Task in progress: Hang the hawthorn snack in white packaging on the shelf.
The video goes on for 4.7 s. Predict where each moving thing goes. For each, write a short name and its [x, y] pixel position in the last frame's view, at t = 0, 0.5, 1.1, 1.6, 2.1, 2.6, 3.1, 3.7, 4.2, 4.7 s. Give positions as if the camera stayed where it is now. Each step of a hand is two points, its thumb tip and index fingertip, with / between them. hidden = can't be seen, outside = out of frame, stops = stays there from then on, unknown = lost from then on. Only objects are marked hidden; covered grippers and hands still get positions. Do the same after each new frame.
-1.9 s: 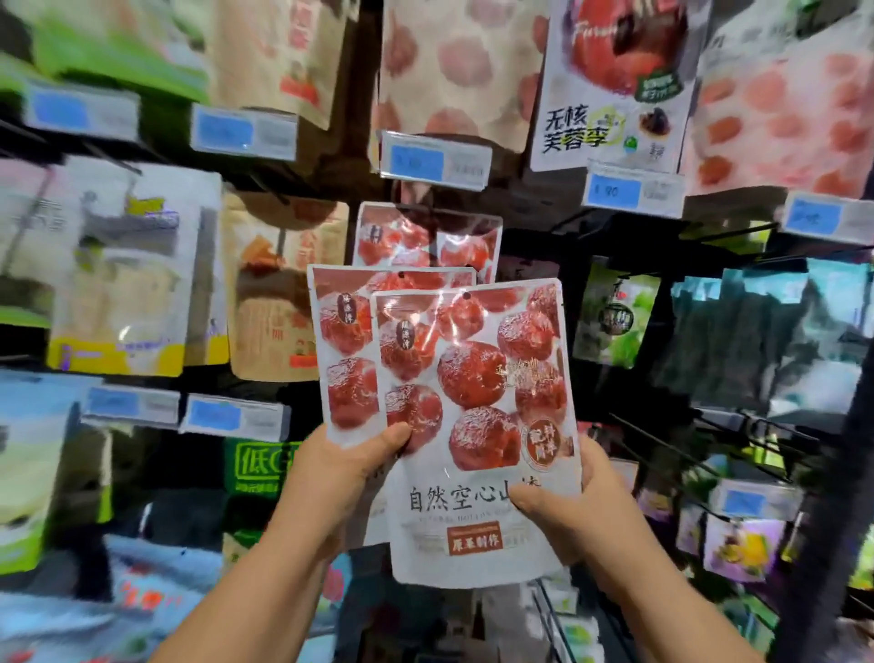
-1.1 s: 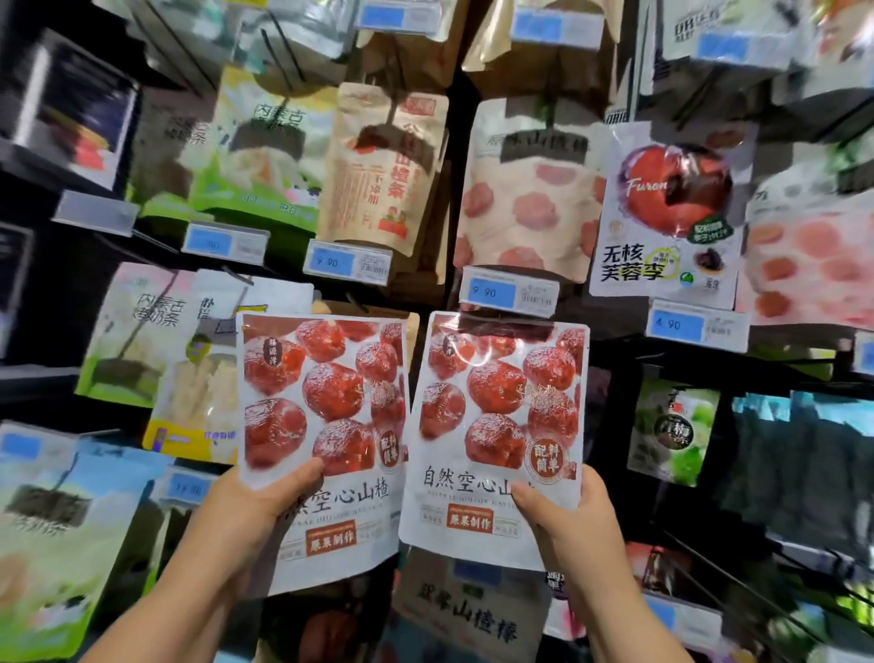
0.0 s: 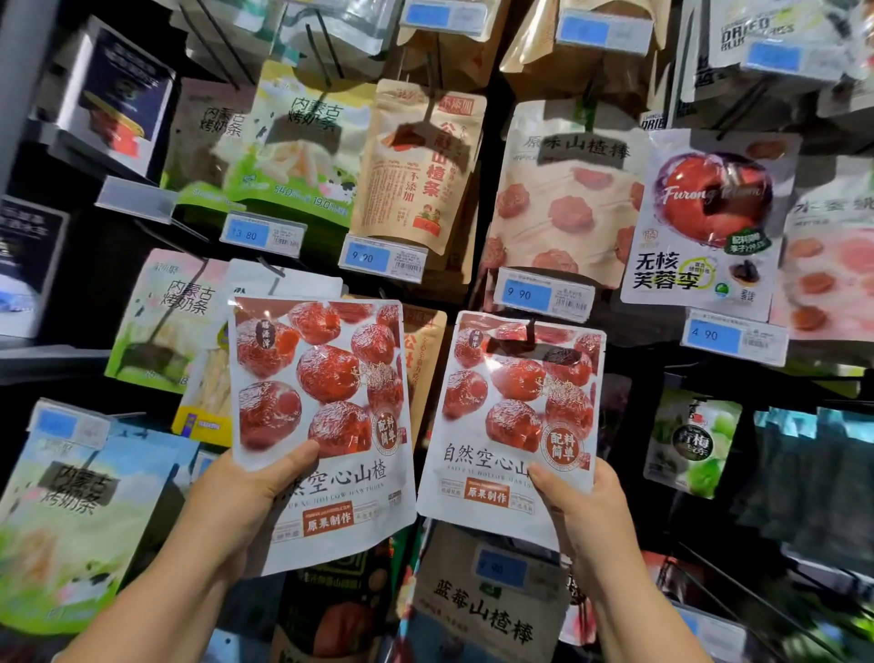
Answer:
white hawthorn snack pouch: [512, 427] [512, 424] [595, 406] hidden hidden hidden hidden hidden hidden hidden
white hawthorn snack pouch: [324, 431] [341, 424] [497, 457] [529, 445] [527, 437] [526, 426] [522, 430] [510, 423] [505, 419] [498, 417]
left hand: [319, 448]/[315, 429] [327, 443]/[325, 419] [475, 470]/[473, 456] [507, 456]/[472, 421] [506, 451]/[473, 401] [504, 438]/[474, 393] [499, 439]/[472, 395] [486, 428]/[461, 369] [482, 434]/[456, 390] [629, 499]/[605, 447]
right hand: [530, 470]/[538, 454] [532, 465]/[582, 459] [521, 511]/[550, 469] [571, 489]/[586, 466] [566, 487]/[587, 467] [567, 474]/[588, 455] [564, 473]/[585, 456] [536, 463]/[564, 422] [531, 467]/[563, 423] [647, 520]/[672, 467]

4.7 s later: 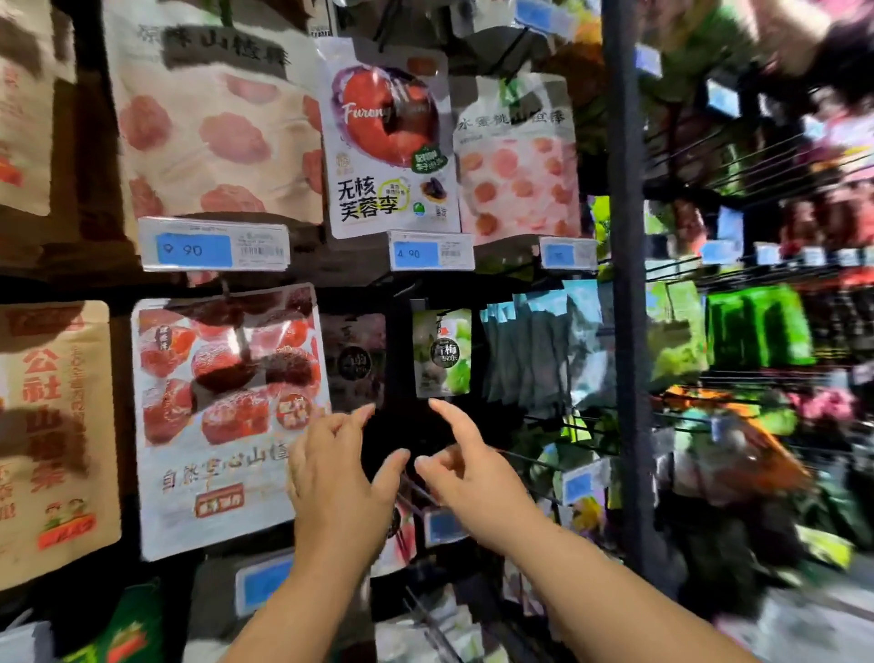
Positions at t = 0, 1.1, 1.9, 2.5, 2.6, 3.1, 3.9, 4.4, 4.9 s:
left hand: [397, 441]/[366, 399] outside [798, 588]/[795, 592] outside/[785, 610] outside outside outside outside outside
right hand: [418, 452]/[427, 393] outside outside outside outside outside outside outside outside

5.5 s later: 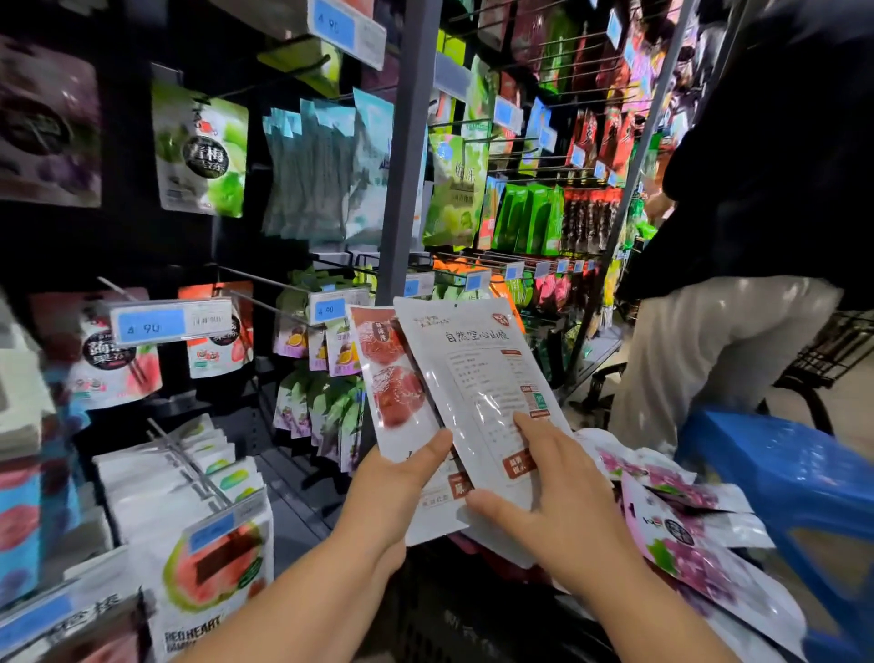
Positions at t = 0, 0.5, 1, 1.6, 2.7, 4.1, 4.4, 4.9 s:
white hawthorn snack pouch: [406, 417] [429, 415] [413, 411] [394, 400] outside hidden hidden hidden
white hawthorn snack pouch: [485, 417] [514, 410] [573, 392] [507, 400] [214, 276] outside outside outside
left hand: [454, 431]/[448, 422] [453, 439]/[448, 425] [417, 433]/[409, 418] [441, 435]/[436, 416] [39, 366]/outside unknown
right hand: [479, 490]/[514, 404] [519, 477]/[511, 402] [591, 484]/[599, 457] [575, 438]/[546, 428] [262, 362]/[292, 307] outside outside outside

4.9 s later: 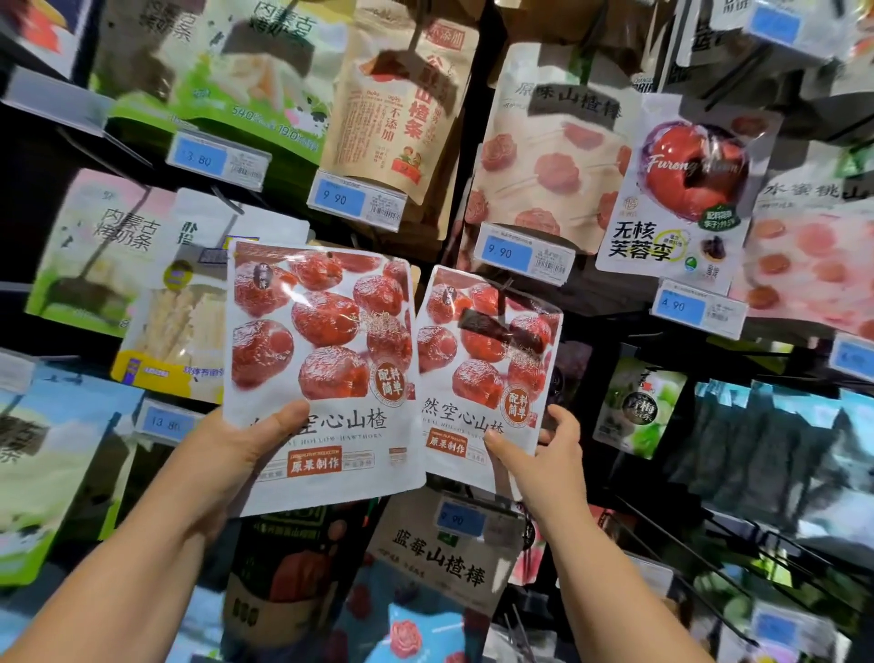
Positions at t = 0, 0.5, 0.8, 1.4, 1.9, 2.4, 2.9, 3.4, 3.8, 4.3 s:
white hawthorn snack pouch: [324, 376] [401, 392] [439, 391] [483, 384] [490, 385] [485, 385] [483, 384] [476, 381] stops
white hawthorn snack pouch: [481, 380] [527, 381] [549, 350] hidden hidden hidden hidden hidden hidden hidden
left hand: [313, 410]/[313, 387] [374, 422]/[378, 399] [412, 419]/[416, 403] [455, 415]/[452, 399] [463, 406]/[460, 395] [464, 398]/[416, 354] [478, 426]/[433, 334] [474, 414]/[421, 329] [475, 400]/[426, 329] [471, 397]/[424, 327]
right hand: [485, 430]/[544, 405] [501, 420]/[511, 413] [494, 409]/[499, 451] [505, 433]/[522, 417] [511, 424]/[528, 411] [508, 421]/[530, 415] [498, 425]/[534, 407] [488, 420]/[523, 396] [494, 410]/[542, 385] [490, 408]/[526, 388]

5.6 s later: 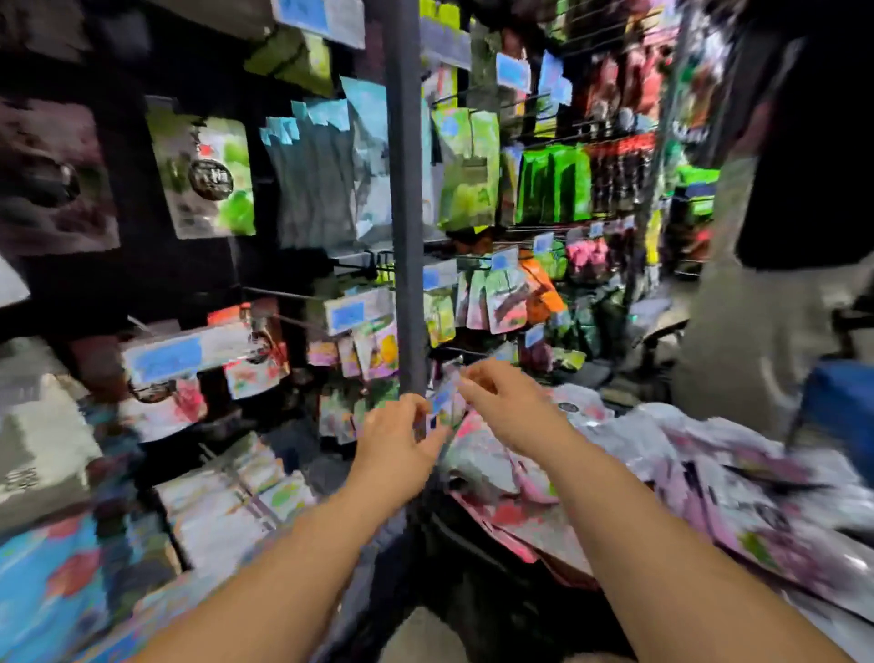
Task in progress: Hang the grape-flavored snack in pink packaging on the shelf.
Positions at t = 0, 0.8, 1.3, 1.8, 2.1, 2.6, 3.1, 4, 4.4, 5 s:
pink grape jelly pouch: hidden [584, 461] [566, 437] [587, 420] [601, 450] [590, 466] [597, 463] [498, 435] [388, 437] [199, 448]
pink grape jelly pouch: hidden [795, 527] [795, 527] [795, 527] [795, 527] [828, 558] [850, 580] [640, 468] [497, 460] [273, 438]
left hand: [446, 427]/[428, 418] [562, 474]/[567, 476] [546, 396]/[546, 420] [602, 454]/[545, 401] [619, 497]/[611, 468] [628, 519]/[601, 475] [615, 505]/[603, 468] [541, 481]/[516, 456] [453, 493]/[428, 457] [272, 469]/[249, 457]
right hand: [455, 379]/[458, 382] [597, 484]/[603, 462] [579, 441]/[605, 461] [627, 394]/[624, 421] [692, 425]/[688, 421] [760, 592]/[749, 497] [790, 517]/[794, 542] [681, 375]/[653, 383] [543, 355]/[516, 380] [303, 477]/[342, 418]

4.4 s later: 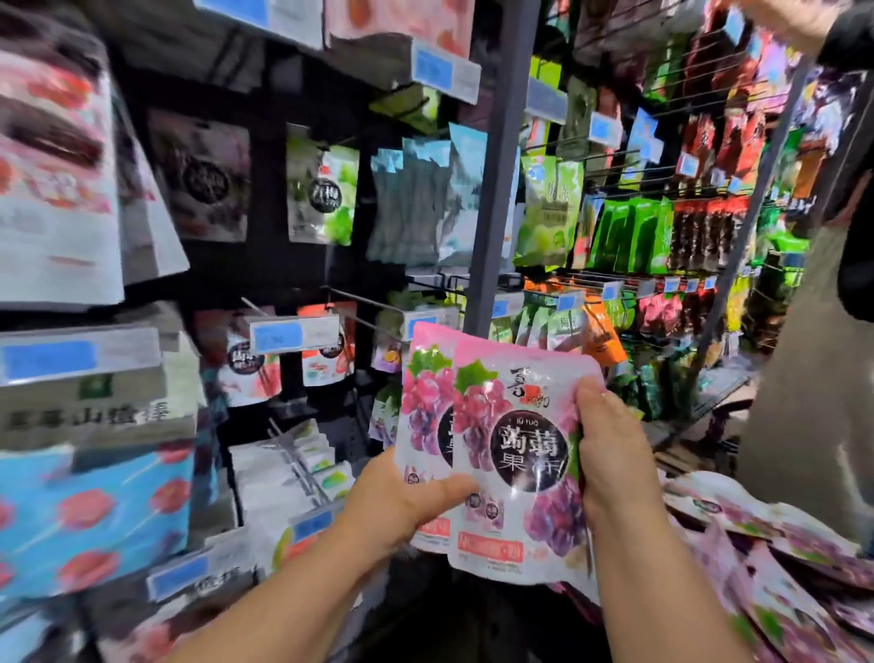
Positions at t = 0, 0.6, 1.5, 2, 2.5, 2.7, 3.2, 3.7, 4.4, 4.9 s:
pink grape jelly pouch: [427, 431] [269, 408] [138, 299] [47, 212] [20, 172] [11, 173] [54, 172] [201, 169] [252, 147] [241, 162]
pink grape jelly pouch: [526, 458] [342, 403] [256, 288] [266, 158] [236, 137] [230, 139] [242, 160] [138, 9] [138, 9] hidden
left hand: [478, 489]/[459, 457] [324, 438]/[307, 425] [205, 337]/[185, 324] [99, 247]/[56, 225] [57, 208]/[38, 191] [54, 198]/[37, 190] [93, 216]/[75, 198] [199, 163]/[205, 203] [227, 133]/[238, 162] [227, 156]/[169, 134]
right hand: [581, 382]/[551, 401] [352, 448]/[387, 408] [288, 340]/[306, 310] [286, 202]/[299, 198] [262, 171]/[269, 169] [256, 166]/[264, 169] [272, 177]/[297, 190] [244, 190]/[252, 174] [277, 169]/[290, 151] [268, 184]/[271, 163]

